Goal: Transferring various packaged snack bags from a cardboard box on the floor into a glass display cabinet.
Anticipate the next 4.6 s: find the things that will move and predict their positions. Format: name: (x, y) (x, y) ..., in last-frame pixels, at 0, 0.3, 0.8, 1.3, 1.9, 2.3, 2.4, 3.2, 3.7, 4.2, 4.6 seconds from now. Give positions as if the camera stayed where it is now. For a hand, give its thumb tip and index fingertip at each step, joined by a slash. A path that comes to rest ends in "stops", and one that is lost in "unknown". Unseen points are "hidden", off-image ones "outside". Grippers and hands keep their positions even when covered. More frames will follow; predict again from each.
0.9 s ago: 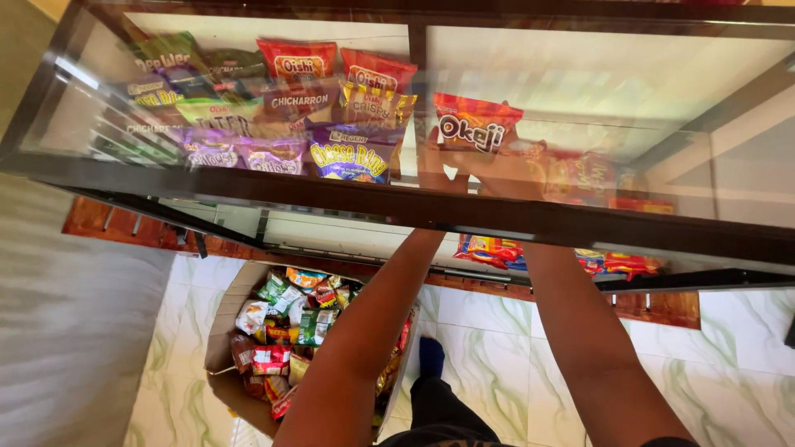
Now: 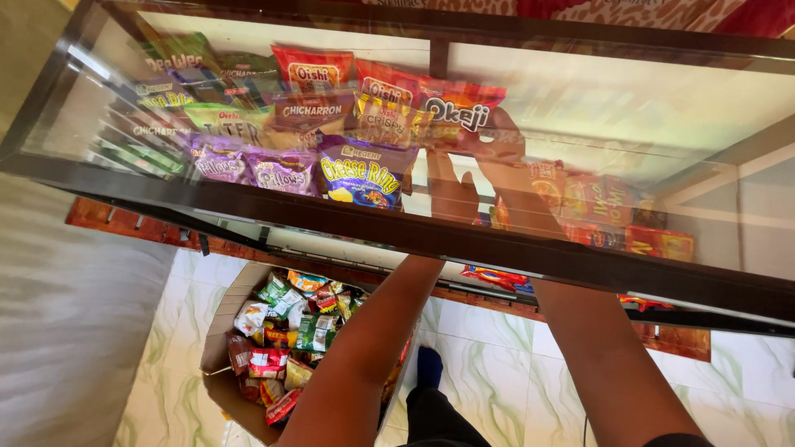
green Mang Juan chicharron bag: (316, 332) (316, 332) (316, 332) (316, 332) (316, 332) (328, 278) (327, 283) (274, 356) outside outside outside
left hand: (468, 176)/(441, 152) (471, 178)/(442, 154) (470, 181)/(433, 154) (456, 290)/(443, 265) (354, 363)/(350, 354) (355, 321)/(349, 308) (360, 317)/(345, 308) (343, 351)/(354, 334) (358, 377)/(355, 349) (397, 392)/(389, 362) (375, 369)/(329, 330)
right hand: (457, 134)/(475, 109) (464, 144)/(464, 121) (465, 154)/(492, 122) (488, 270)/(500, 250) (398, 349)/(402, 339) (379, 336)/(386, 316) (372, 333)/(385, 310) (382, 326)/(385, 309) (384, 366)/(388, 334) (392, 418)/(394, 357) (437, 349)/(442, 329)

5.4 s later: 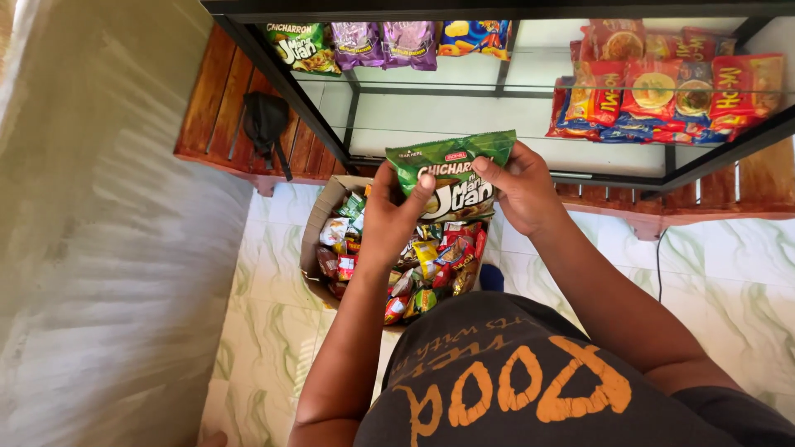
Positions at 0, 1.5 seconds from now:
green Mang Juan chicharron bag: (452, 178) (480, 204)
left hand: (435, 184)/(416, 155) (471, 169)/(470, 164)
right hand: (481, 164)/(481, 149) (506, 180)/(508, 163)

